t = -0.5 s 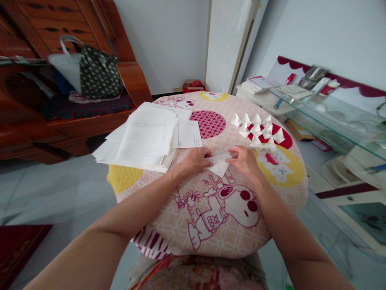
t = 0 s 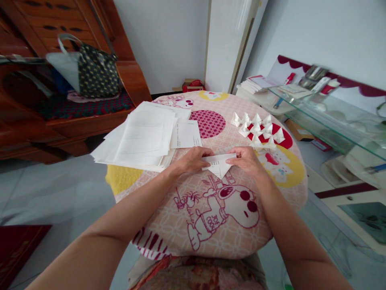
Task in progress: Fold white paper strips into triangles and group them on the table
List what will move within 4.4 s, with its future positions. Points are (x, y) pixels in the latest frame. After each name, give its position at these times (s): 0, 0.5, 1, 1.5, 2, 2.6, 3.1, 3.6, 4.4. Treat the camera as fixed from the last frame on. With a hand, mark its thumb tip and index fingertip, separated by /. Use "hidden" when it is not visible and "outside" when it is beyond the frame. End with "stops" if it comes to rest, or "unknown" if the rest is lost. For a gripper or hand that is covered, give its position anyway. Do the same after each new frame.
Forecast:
folded white paper: (220, 164) (219, 159) (215, 159) (214, 157) (214, 157) (214, 158) (214, 157) (218, 157) (220, 157)
left hand: (208, 164)/(213, 162) (207, 160)/(211, 163) (204, 165)/(205, 167) (204, 160)/(203, 164) (203, 160)/(201, 162) (203, 160)/(201, 162) (203, 160)/(202, 162) (210, 163)/(218, 165) (210, 165)/(217, 165)
right hand: (227, 161)/(225, 157) (227, 160)/(222, 163) (226, 164)/(222, 169) (224, 159)/(224, 163) (223, 158)/(224, 161) (223, 158)/(224, 160) (223, 158)/(223, 160) (230, 154)/(226, 154) (234, 158)/(230, 159)

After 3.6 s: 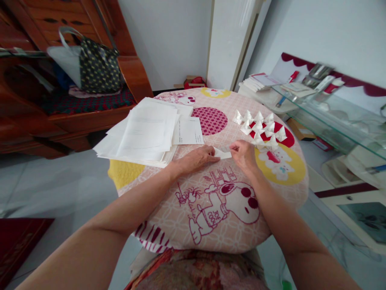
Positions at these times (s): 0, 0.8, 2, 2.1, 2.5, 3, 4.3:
folded white paper: (220, 154) (221, 154) (212, 153) (212, 153) (214, 151) (219, 155) (214, 155)
left hand: (211, 160)/(219, 162) (212, 161)/(218, 163) (193, 156)/(197, 160) (196, 153)/(200, 151) (205, 157)/(205, 154) (210, 151)/(210, 147) (211, 150)/(207, 143)
right hand: (232, 151)/(227, 152) (235, 156)/(231, 157) (223, 156)/(223, 155) (223, 156)/(223, 155) (223, 155)/(224, 155) (223, 149)/(223, 151) (220, 150)/(221, 153)

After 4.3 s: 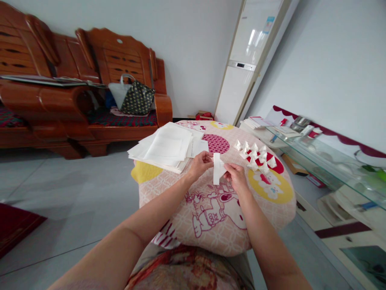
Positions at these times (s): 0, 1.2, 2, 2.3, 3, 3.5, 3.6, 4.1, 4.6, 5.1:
left hand: (216, 164)/(213, 159) (215, 169)/(216, 169) (219, 167)/(218, 168) (218, 169)/(218, 170) (219, 166)/(219, 164) (221, 166)/(220, 164) (222, 167)/(220, 164) (220, 165)/(215, 169) stops
right hand: (223, 165)/(223, 168) (220, 170)/(221, 170) (221, 168)/(222, 171) (220, 168)/(221, 171) (221, 168)/(221, 170) (222, 167)/(222, 170) (222, 167)/(222, 171) (222, 166)/(221, 173) (220, 168)/(222, 176) (232, 165)/(234, 169)

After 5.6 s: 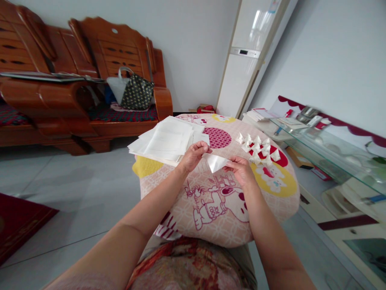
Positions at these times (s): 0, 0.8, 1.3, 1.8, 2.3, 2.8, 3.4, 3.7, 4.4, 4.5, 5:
folded white paper: (217, 163) (213, 158) (216, 167) (217, 166) (217, 169) (218, 168) (216, 170) (216, 171) (219, 160) (216, 164) (215, 164)
left hand: (208, 148)/(207, 149) (213, 156)/(212, 156) (218, 165)/(218, 163) (222, 164)/(219, 160) (221, 163)/(218, 163) (220, 162)/(219, 159) (220, 162)/(217, 164) (221, 162)/(216, 165) (213, 148)/(212, 153) (213, 148)/(213, 156) (218, 157)/(219, 159)
right hand: (227, 163)/(229, 162) (227, 162)/(225, 156) (223, 162)/(223, 162) (224, 160)/(224, 162) (221, 161)/(221, 164) (220, 163)/(222, 165) (222, 161)/(221, 166) (222, 162)/(222, 167) (225, 161)/(225, 166) (220, 165)/(220, 168) (220, 164)/(224, 172)

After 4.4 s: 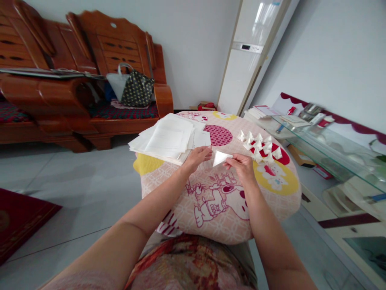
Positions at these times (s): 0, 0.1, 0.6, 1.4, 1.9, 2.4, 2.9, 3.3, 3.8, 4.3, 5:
folded white paper: (220, 158) (217, 161) (216, 161) (218, 162) (217, 160) (216, 159) (221, 162) (225, 162) stops
left hand: (214, 146)/(213, 151) (215, 146)/(214, 154) (219, 154)/(220, 157) (220, 162)/(224, 158) (219, 158)/(221, 152) (218, 155)/(220, 149) (221, 163)/(224, 149) (222, 162)/(219, 158) (217, 162)/(217, 161) (215, 164)/(216, 162) (222, 158)/(217, 163)

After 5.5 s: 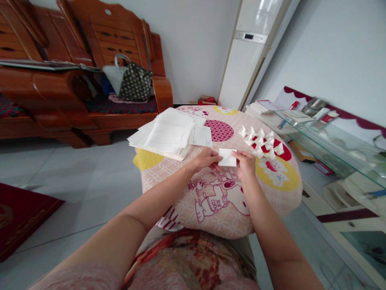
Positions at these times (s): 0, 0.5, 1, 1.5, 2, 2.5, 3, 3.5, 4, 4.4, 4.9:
folded white paper: (227, 158) (218, 156) (222, 150) (222, 157) (221, 164) stops
left hand: (224, 158)/(220, 164) (217, 146)/(212, 153) (216, 147)/(213, 155) (217, 155)/(212, 160) (214, 160)/(210, 165) (213, 167)/(222, 169) (216, 170)/(221, 170) (219, 161)/(217, 164) (214, 163)/(214, 164) (217, 164)/(217, 162) (220, 164)/(215, 164)
right hand: (231, 152)/(233, 154) (223, 160)/(226, 163) (224, 158)/(226, 160) (227, 155)/(229, 160) (226, 163)/(229, 170) (229, 167)/(223, 169) (226, 169)/(225, 174) (227, 167)/(229, 171) stops

